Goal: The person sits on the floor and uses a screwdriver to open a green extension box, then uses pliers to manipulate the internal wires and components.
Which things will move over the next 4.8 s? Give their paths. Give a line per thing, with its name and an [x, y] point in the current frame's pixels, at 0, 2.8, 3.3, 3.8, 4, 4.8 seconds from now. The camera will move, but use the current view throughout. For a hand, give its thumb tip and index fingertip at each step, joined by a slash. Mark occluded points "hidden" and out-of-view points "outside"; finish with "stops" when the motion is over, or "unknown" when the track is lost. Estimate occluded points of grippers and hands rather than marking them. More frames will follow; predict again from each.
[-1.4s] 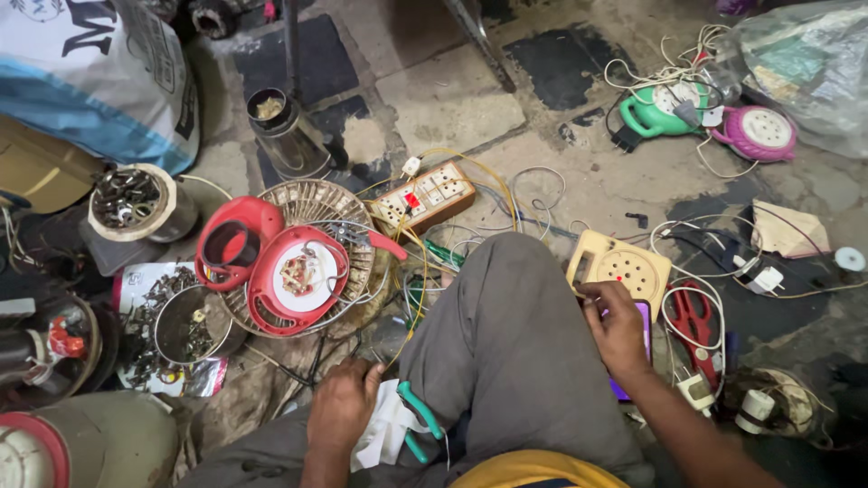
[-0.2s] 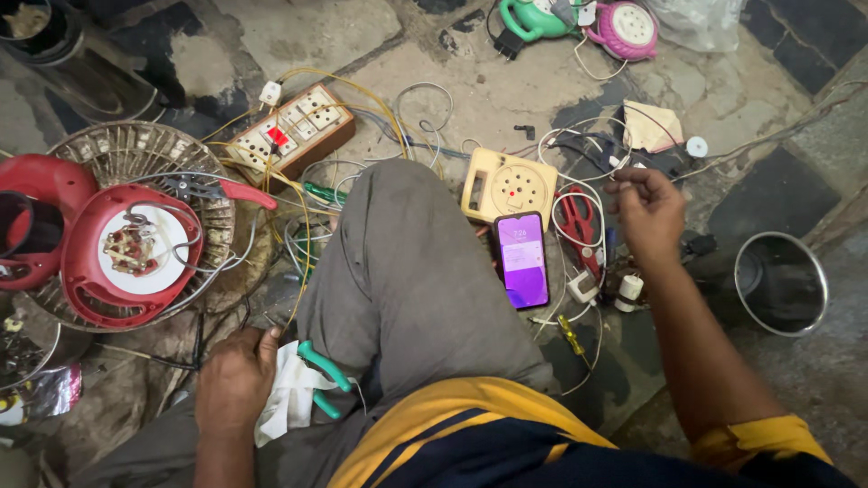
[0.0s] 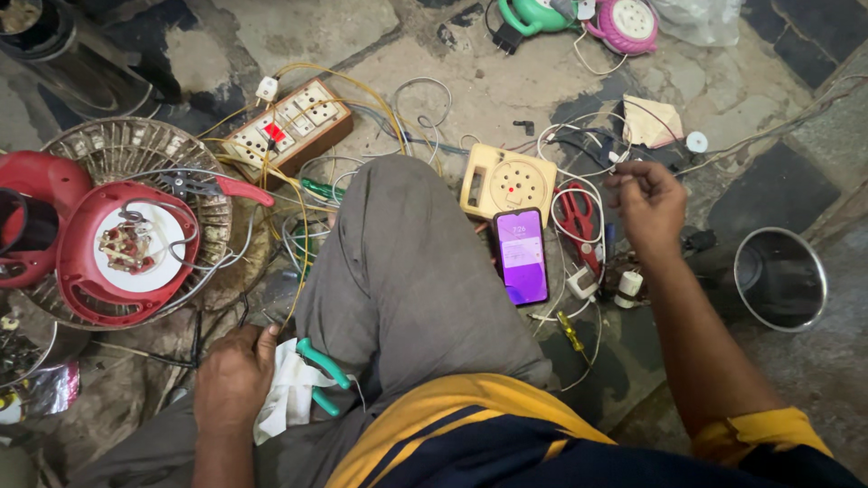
green round extension box: [540, 11] [540, 11] [542, 22] outside outside outside
right hand: [625, 177]/[618, 168] [485, 43]/[508, 28] [501, 52]/[507, 39] outside outside outside

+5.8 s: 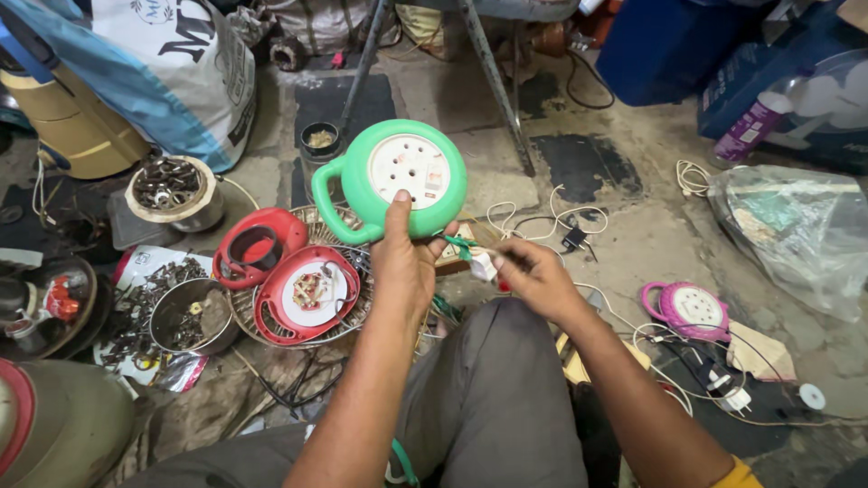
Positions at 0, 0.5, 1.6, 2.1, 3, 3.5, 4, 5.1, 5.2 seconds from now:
green round extension box: [400, 179] [390, 180] [411, 194] [294, 211] [187, 375] [219, 357] [231, 351] [275, 360] [274, 358]
left hand: [400, 196]/[409, 187] [397, 199]/[407, 190] [411, 213]/[430, 201] [283, 234]/[303, 215] [103, 411]/[156, 358] [142, 391]/[180, 351] [148, 384]/[199, 342] [204, 378]/[245, 349] [204, 379]/[240, 351]
right hand: [499, 261]/[491, 254] [523, 253]/[520, 249] [510, 259]/[525, 244] [711, 219]/[692, 214] [442, 212]/[444, 196] [411, 228]/[403, 217] [409, 234]/[400, 226] [290, 343]/[296, 311] [287, 354]/[289, 310]

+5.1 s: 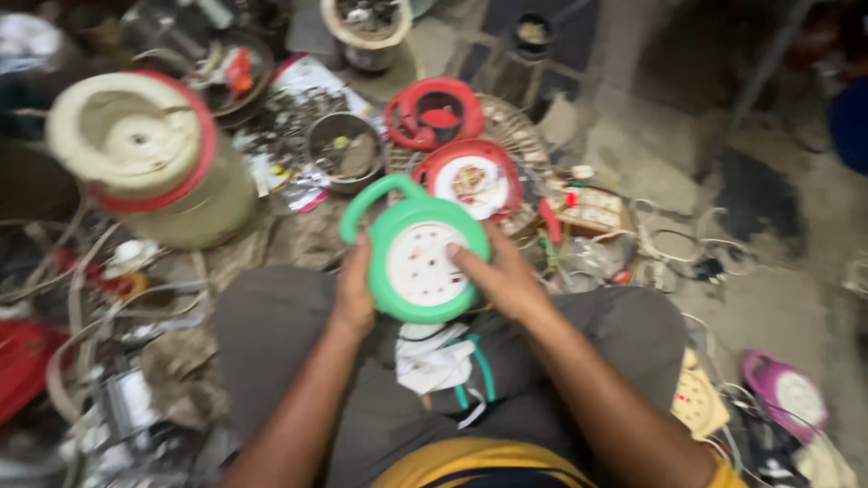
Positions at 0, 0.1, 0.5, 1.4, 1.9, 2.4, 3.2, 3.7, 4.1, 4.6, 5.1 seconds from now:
green round extension box: [425, 258] [424, 256] [424, 260] [425, 264] [423, 264] [421, 250] [553, 299] [492, 289] [516, 363] [539, 321] [624, 231]
dirty brown rag: [264, 247] [264, 247] [264, 247] [264, 247] [264, 247] [264, 247] [264, 247] [264, 247] [264, 247] [264, 247] [325, 239]
left hand: [359, 237]/[395, 229] [355, 237]/[388, 228] [363, 233]/[398, 232] [367, 238]/[401, 243] [359, 244]/[389, 244] [354, 230]/[391, 227] [464, 318]/[505, 283] [431, 307]/[445, 296] [453, 325]/[469, 329] [481, 253]/[501, 269] [300, 226]/[294, 224]
right hand: [454, 254]/[461, 224] [450, 264]/[459, 221] [461, 245]/[463, 220] [609, 197]/[611, 197] [574, 208]/[577, 181] [555, 210]/[563, 193] [633, 249]/[578, 244] [555, 292]/[531, 252] [589, 284]/[555, 261] [594, 331]/[571, 282] [659, 247]/[645, 224]

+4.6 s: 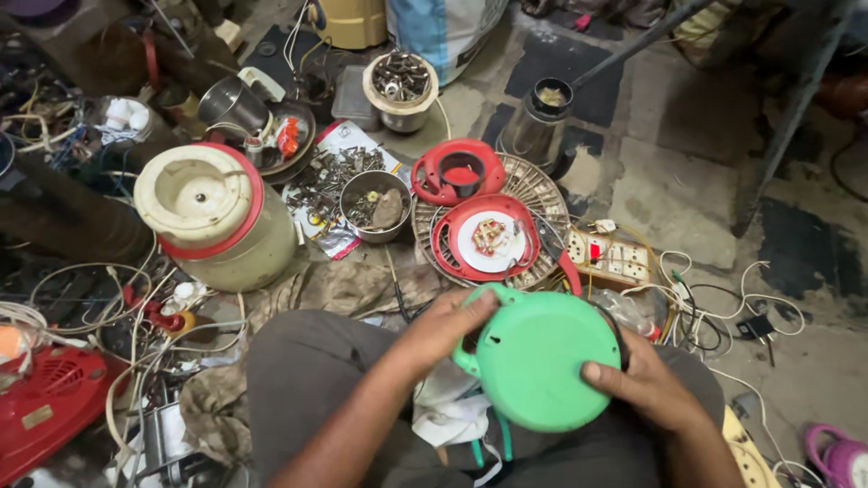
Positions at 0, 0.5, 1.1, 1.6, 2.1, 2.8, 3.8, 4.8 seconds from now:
green round extension box: [545, 359] [634, 269] [640, 269] [638, 270] [634, 270] [642, 266] [590, 232] [485, 252]
dirty brown rag: [332, 287] [344, 280] [266, 246] [275, 239] [223, 308] [229, 316] stops
left hand: [483, 291]/[507, 307] [329, 269]/[324, 267] [201, 200]/[208, 192] [211, 203]/[210, 222] [312, 263]/[314, 260] [356, 267]/[363, 255] [411, 259]/[409, 258] [440, 241]/[416, 235]
right hand: [602, 370]/[581, 321] [670, 284]/[656, 262] [672, 282]/[659, 263] [668, 284]/[656, 257] [659, 279]/[650, 255] [667, 273]/[659, 254] [629, 252]/[623, 241] [522, 474]/[519, 467]

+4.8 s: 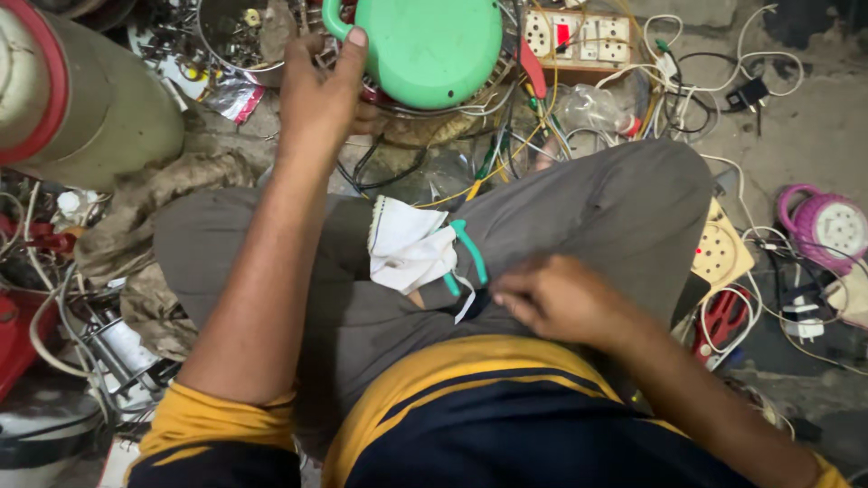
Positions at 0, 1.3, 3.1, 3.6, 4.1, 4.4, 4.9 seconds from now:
green round extension box: [427, 41] outside [483, 4] [482, 6] [486, 12] [485, 17] [486, 22]
teal-handled pliers: [461, 255] [488, 231] [514, 214] stops
white cloth mask: [410, 245] [423, 201] [452, 204] stops
left hand: [357, 35]/[328, 36] [460, 239]/[474, 189] outside outside outside outside outside
right hand: [503, 301]/[502, 293] [561, 335]/[533, 309] unknown

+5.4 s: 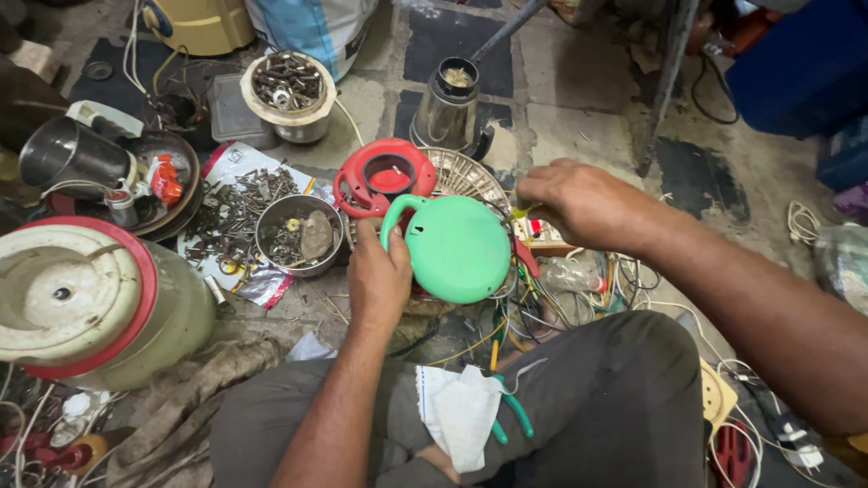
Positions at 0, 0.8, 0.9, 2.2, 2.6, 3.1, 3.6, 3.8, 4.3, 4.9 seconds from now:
yellow-handled screwdriver: [523, 211] [525, 204] [532, 206] [545, 227] [549, 231] [549, 229] [558, 228] [551, 219] [471, 198] [465, 200]
left hand: [397, 230]/[382, 224] [382, 225]/[387, 226] [382, 225]/[387, 226] [403, 226]/[398, 219] stops
right hand: [526, 218]/[524, 203] [532, 217]/[521, 195] [533, 219]/[527, 194] [546, 234]/[559, 214] [542, 244]/[555, 220] [548, 239]/[550, 217] [560, 241]/[567, 225] [555, 232]/[561, 213] [473, 208]/[484, 193] [463, 212]/[473, 197]

